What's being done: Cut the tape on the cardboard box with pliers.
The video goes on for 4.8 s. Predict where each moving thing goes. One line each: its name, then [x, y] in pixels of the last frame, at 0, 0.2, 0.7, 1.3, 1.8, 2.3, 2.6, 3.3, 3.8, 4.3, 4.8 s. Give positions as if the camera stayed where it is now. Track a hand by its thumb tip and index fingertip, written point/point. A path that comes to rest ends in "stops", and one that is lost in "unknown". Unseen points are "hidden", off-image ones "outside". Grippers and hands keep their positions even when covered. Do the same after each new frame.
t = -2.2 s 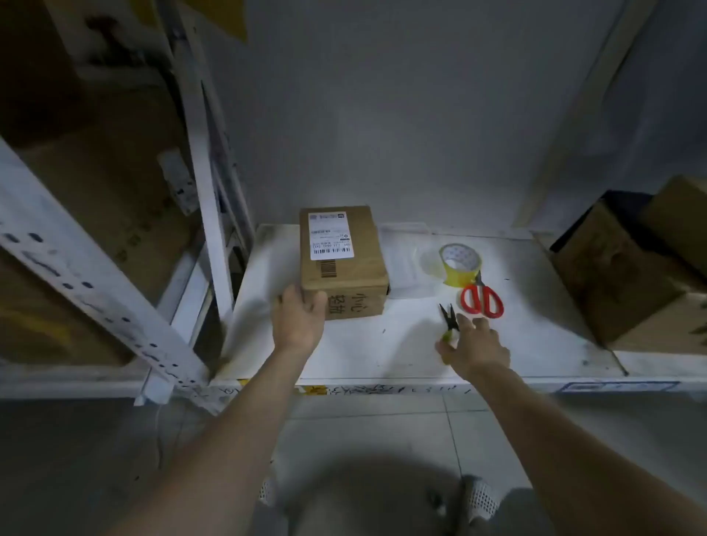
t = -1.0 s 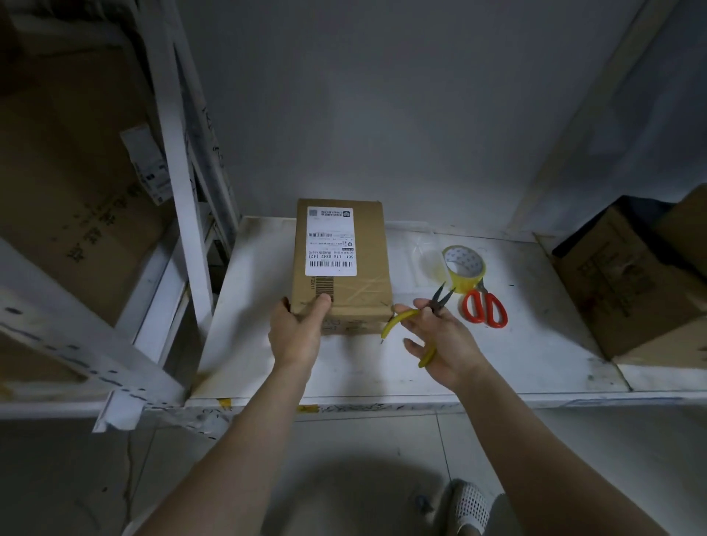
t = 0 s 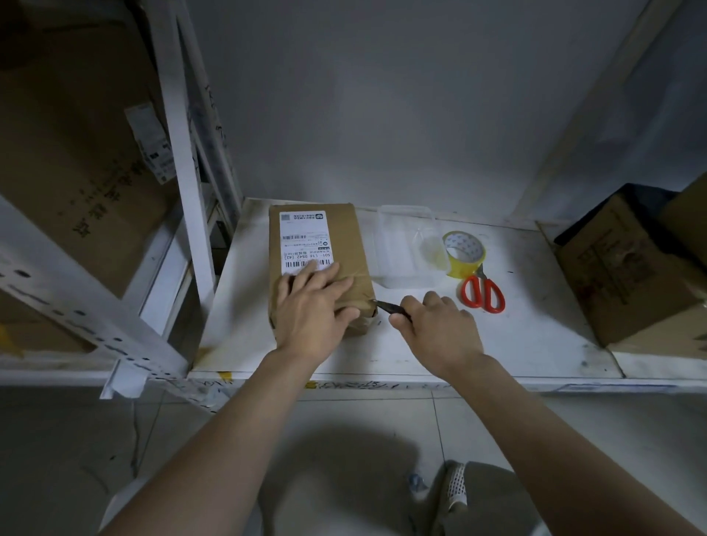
small cardboard box with shipping label: [319, 269] [319, 269] [319, 269] [319, 269] [319, 269] [318, 270] [311, 277] [315, 271] [306, 283] stops
yellow-handled pliers: [402, 313] [401, 309] [397, 306] [431, 264] [427, 273] [401, 275] [386, 273] [392, 299] [400, 295] [408, 312] [403, 313]
small metal nail: [371, 302] [371, 302] [367, 297] [411, 253] hidden hidden hidden hidden hidden hidden hidden
left hand: [357, 302]/[350, 268] [359, 301]/[352, 268] [359, 301]/[351, 268] [358, 310]/[343, 280] [338, 300]/[312, 250] [308, 335]/[306, 279] [341, 341]/[333, 297] [358, 325]/[334, 297] [364, 319]/[339, 294] [372, 302]/[347, 267] [369, 301]/[347, 268]
right hand: [394, 309]/[408, 309] [394, 306]/[410, 304] [389, 302]/[406, 304] [427, 259]/[439, 273] [422, 290]/[420, 284] [392, 283]/[389, 274] [379, 292]/[374, 269] [382, 309]/[375, 295] [389, 301]/[382, 280] [404, 312]/[393, 284] [406, 311]/[392, 285]

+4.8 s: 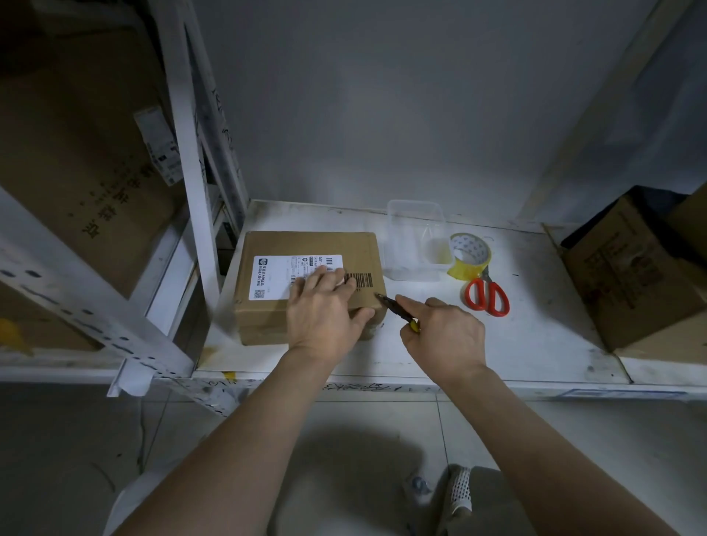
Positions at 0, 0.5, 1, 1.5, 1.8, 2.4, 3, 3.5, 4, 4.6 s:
small cardboard box with shipping label: [310, 285] [310, 285] [310, 285] [311, 289] [306, 290] [330, 293] [319, 283] stops
yellow-handled pliers: [405, 316] [435, 281] [425, 263] [394, 276] [384, 267] [387, 282] [402, 337] [393, 336] [412, 295] [424, 252]
small metal nail: [376, 296] [408, 260] [403, 257] hidden hidden hidden hidden hidden hidden hidden
small metal nail: hidden hidden hidden hidden hidden [353, 333] [353, 333] [353, 322] [375, 275] hidden
left hand: [371, 303]/[351, 271] [374, 299]/[355, 274] [316, 282]/[298, 258] [285, 311]/[263, 302] [288, 365]/[270, 297] [345, 356]/[335, 323] [340, 328]/[336, 315] [334, 329]/[334, 313] [338, 324]/[337, 316] [305, 304]/[281, 288]
right hand: [409, 314]/[395, 287] [429, 286]/[428, 263] [420, 266]/[414, 258] [387, 279]/[390, 282] [373, 272]/[377, 275] [382, 295]/[383, 293] [401, 344]/[389, 319] [396, 346]/[384, 326] [409, 302]/[404, 287] [424, 260]/[418, 265]

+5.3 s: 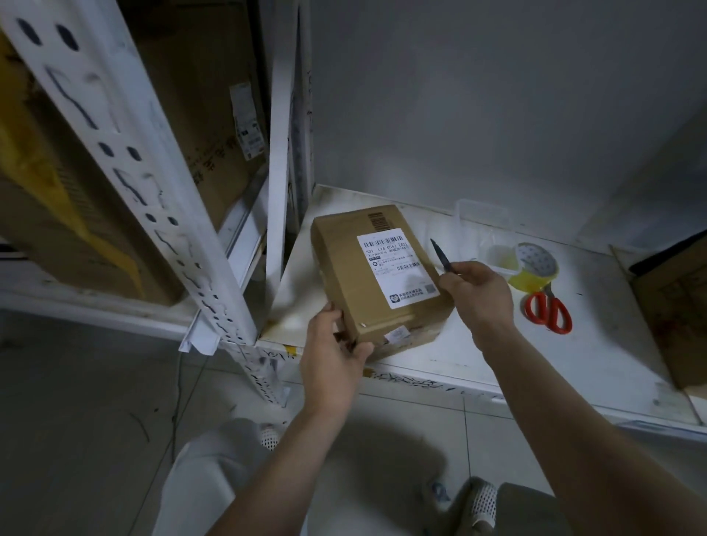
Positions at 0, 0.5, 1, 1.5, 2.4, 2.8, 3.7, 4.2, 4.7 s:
small cardboard box with shipping label: [379, 280] [398, 279] [404, 277] [403, 277] [404, 273] [405, 273] [405, 273] [404, 288] [412, 293]
yellow-handled pliers: [449, 267] [466, 281] [454, 347] [445, 340] [510, 263] [509, 256] [486, 299] [515, 285] [523, 271]
small metal nail: [363, 325] [363, 325] [363, 325] [407, 323] [485, 246] hidden hidden hidden hidden
left hand: [372, 344]/[345, 307] [402, 345]/[387, 290] [410, 337]/[397, 282] [408, 335]/[397, 281] [422, 320]/[395, 291] [410, 306]/[397, 292] [345, 279]/[335, 249] [331, 260]/[338, 232] [340, 256]/[333, 228]
right hand: [442, 276]/[439, 269] [460, 294]/[454, 278] [454, 360]/[440, 337] [448, 355]/[440, 335] [509, 270]/[501, 267] [504, 265]/[506, 270] [466, 310]/[477, 306] [496, 285]/[498, 288] [499, 277]/[502, 266]

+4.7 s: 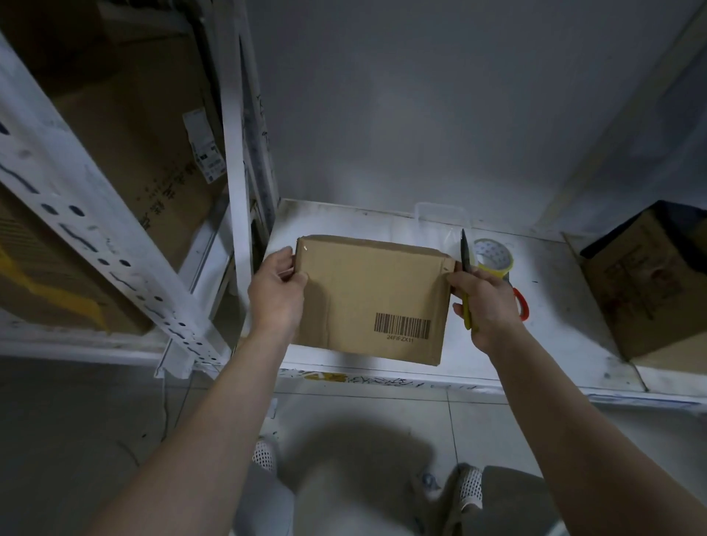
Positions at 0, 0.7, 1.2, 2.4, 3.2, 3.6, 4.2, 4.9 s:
small cardboard box with shipping label: [372, 300] [373, 291] [368, 294] [360, 290] stops
yellow-handled pliers: [466, 272] [451, 266] [474, 301] [458, 343] [489, 297] [476, 257] [462, 270] [451, 281]
small metal nail: hidden hidden hidden [434, 316] [459, 272] [455, 243] hidden hidden
left hand: [300, 272]/[292, 246] [327, 275]/[301, 245] [432, 332]/[436, 295] [420, 311]/[420, 291] [421, 311]/[422, 291] [440, 283]/[422, 283] [435, 300]/[405, 248] [440, 299]/[417, 262]
right hand: [447, 278]/[447, 268] [436, 275]/[433, 262] [464, 311]/[467, 294] [457, 349]/[447, 333] [486, 304]/[485, 283] [474, 261]/[474, 247] [458, 274]/[454, 255] [450, 284]/[447, 265]

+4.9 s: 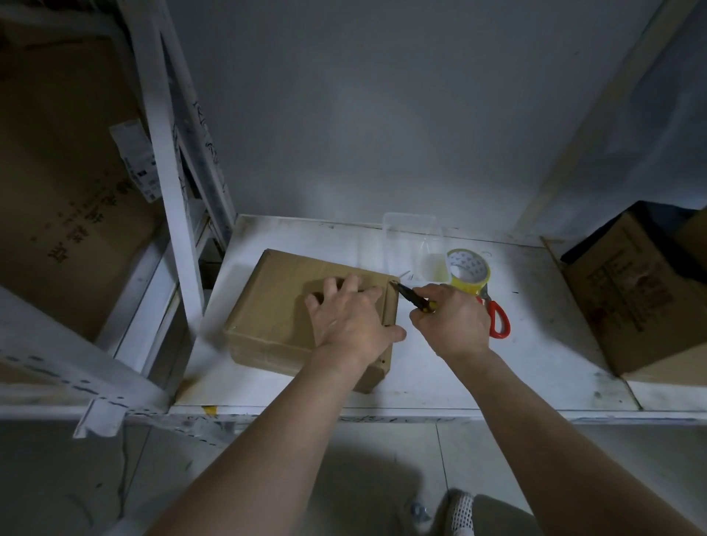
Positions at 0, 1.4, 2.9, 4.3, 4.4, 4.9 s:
yellow-handled pliers: [420, 302] [412, 307] [374, 333] [387, 282] [388, 286] [427, 257]
left hand: [406, 324]/[381, 282] [409, 325]/[382, 284] [325, 337]/[282, 288] [379, 335]/[361, 288] [379, 338]/[363, 292] [385, 323]/[353, 285]
right hand: [419, 305]/[415, 283] [409, 316]/[403, 306] [370, 343]/[369, 335] [387, 285]/[382, 280] [385, 291]/[381, 285] [429, 267]/[424, 273]

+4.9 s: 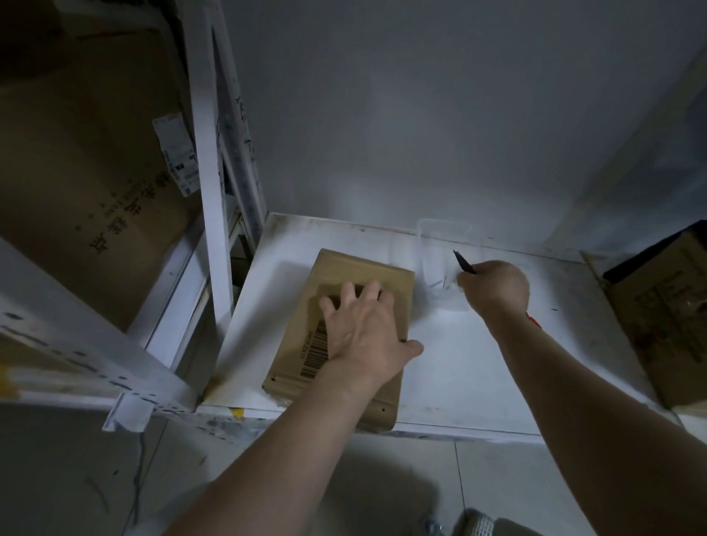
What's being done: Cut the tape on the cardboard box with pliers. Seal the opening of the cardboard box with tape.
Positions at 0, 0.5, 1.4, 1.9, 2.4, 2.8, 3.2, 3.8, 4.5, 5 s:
small cardboard box with shipping label: [345, 336] [349, 340] [346, 342] [351, 338] [350, 338] [356, 346] [355, 345] [335, 341] [351, 338] [351, 338]
yellow-handled pliers: [468, 269] [362, 269] [350, 260] [456, 267] [469, 280] [460, 355] [466, 350] [473, 349] stops
small metal nail: hidden [330, 259] [325, 244] [436, 255] hidden hidden hidden hidden hidden hidden
left hand: [425, 336]/[391, 293] [326, 281]/[324, 279] [327, 285]/[319, 267] [324, 283]/[323, 269] [324, 281]/[321, 272] [336, 326]/[324, 309] [326, 343]/[306, 339] [321, 375]/[298, 374] [434, 356]/[426, 384] [478, 277]/[484, 284]
right hand: [470, 279]/[464, 285] [360, 274]/[352, 256] [351, 261]/[350, 250] [455, 274]/[450, 273] [465, 284]/[470, 300] [454, 359]/[454, 374] [457, 349]/[466, 351] [387, 356]/[395, 341] [474, 299]/[469, 282] [519, 307]/[513, 290]

